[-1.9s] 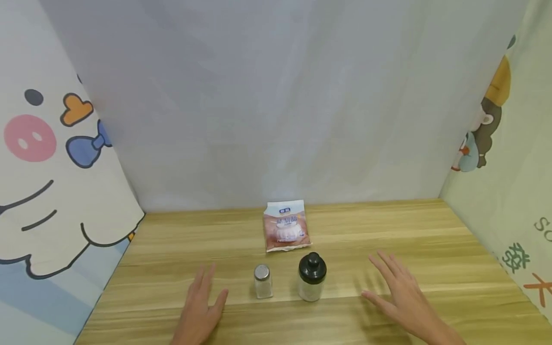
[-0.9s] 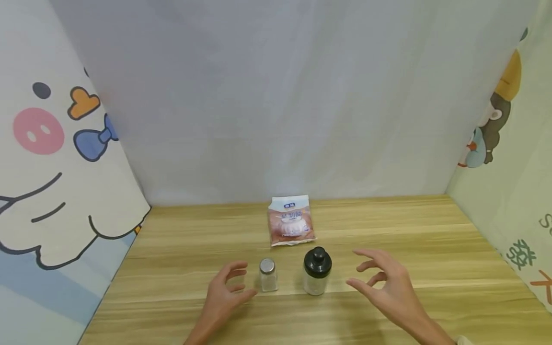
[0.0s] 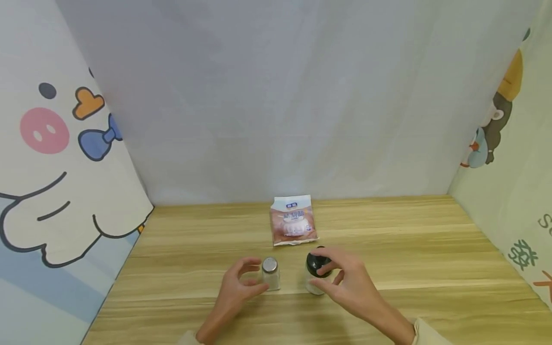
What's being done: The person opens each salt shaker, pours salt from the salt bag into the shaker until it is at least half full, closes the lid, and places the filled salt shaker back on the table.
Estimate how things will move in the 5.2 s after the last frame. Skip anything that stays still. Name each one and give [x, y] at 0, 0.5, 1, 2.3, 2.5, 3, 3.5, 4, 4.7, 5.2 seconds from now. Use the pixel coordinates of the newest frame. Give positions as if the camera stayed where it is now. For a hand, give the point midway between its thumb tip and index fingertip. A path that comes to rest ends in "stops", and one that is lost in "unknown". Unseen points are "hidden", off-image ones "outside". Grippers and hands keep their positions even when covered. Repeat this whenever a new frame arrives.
right hand: [304, 261] [286, 263] [276, 259] [264, 259] stops

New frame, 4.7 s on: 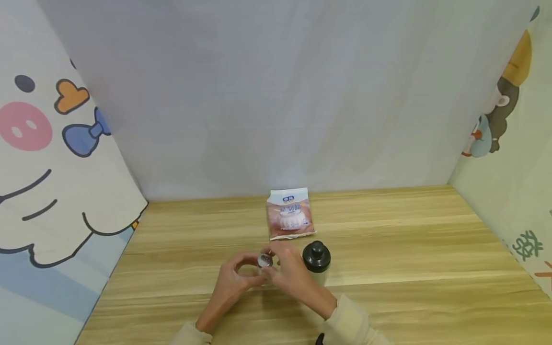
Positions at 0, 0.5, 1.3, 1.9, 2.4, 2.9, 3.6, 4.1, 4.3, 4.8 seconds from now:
silver perforated shaker lid: [265, 261] [265, 261] [265, 260] [264, 260] [264, 260] [265, 259] [265, 258] [265, 262] [267, 265] [291, 271]
right hand: [259, 256] [258, 256] [259, 257] [256, 254] [259, 258] [255, 255] [259, 255] [258, 258] [260, 261] [280, 268]

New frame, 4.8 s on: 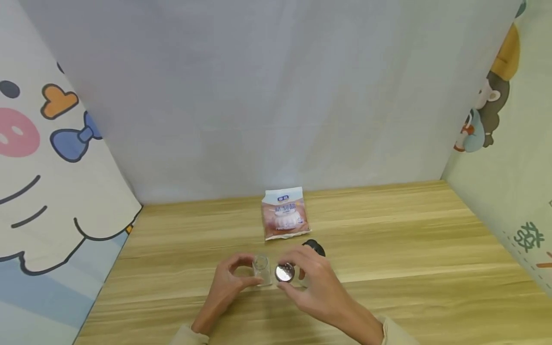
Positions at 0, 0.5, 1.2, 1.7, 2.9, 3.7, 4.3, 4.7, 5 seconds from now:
silver perforated shaker lid: [285, 272] [313, 274] [350, 278] [373, 286] [380, 319] stops
left hand: [258, 264] [258, 265] [258, 265] [258, 265] [258, 265] [262, 254] [279, 250] [293, 256] [298, 257]
right hand: [274, 269] [300, 270] [334, 273] [356, 281] [362, 315] [362, 298] [362, 259] [350, 248] [342, 244]

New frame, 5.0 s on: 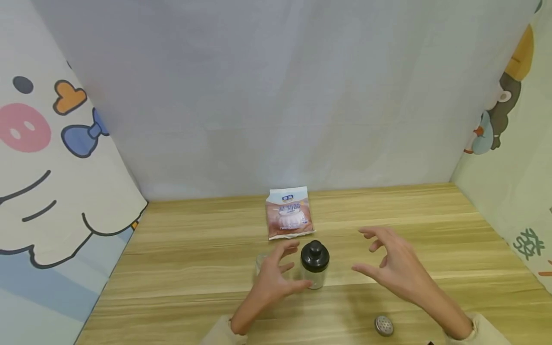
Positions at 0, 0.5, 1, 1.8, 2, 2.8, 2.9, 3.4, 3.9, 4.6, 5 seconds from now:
right hand: [347, 245] [328, 241] [307, 251] [305, 251] [305, 249] [307, 249] [308, 250] [303, 247] [306, 252] stops

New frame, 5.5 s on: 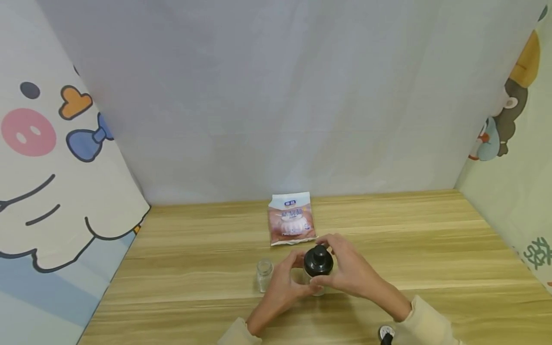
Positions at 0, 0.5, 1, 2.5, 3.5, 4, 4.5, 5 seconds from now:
black knobbed shaker lid: [318, 261] [318, 260] [318, 260] [328, 257] [357, 276] [370, 292] [376, 302] [377, 304]
right hand: [308, 258] [308, 257] [306, 254] [316, 253] [344, 272] [355, 286] [359, 295] [361, 292]

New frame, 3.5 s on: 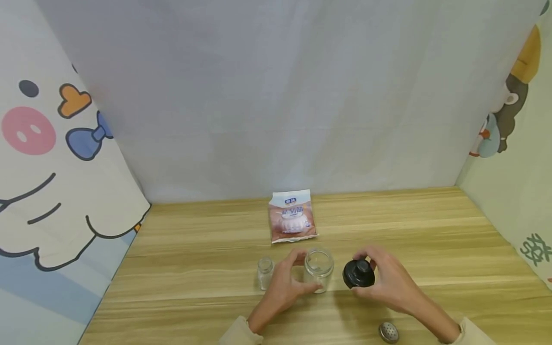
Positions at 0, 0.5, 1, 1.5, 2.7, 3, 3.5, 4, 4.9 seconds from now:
black knobbed shaker lid: [359, 274] [371, 289] [377, 299] [378, 302] [379, 308] stops
left hand: [311, 264] [311, 263] [311, 264] [312, 263] [264, 194] [263, 188] [269, 192] stops
right hand: [345, 270] [356, 283] [360, 292] [362, 290] [338, 215] [327, 213] [312, 232] [308, 233] [315, 230]

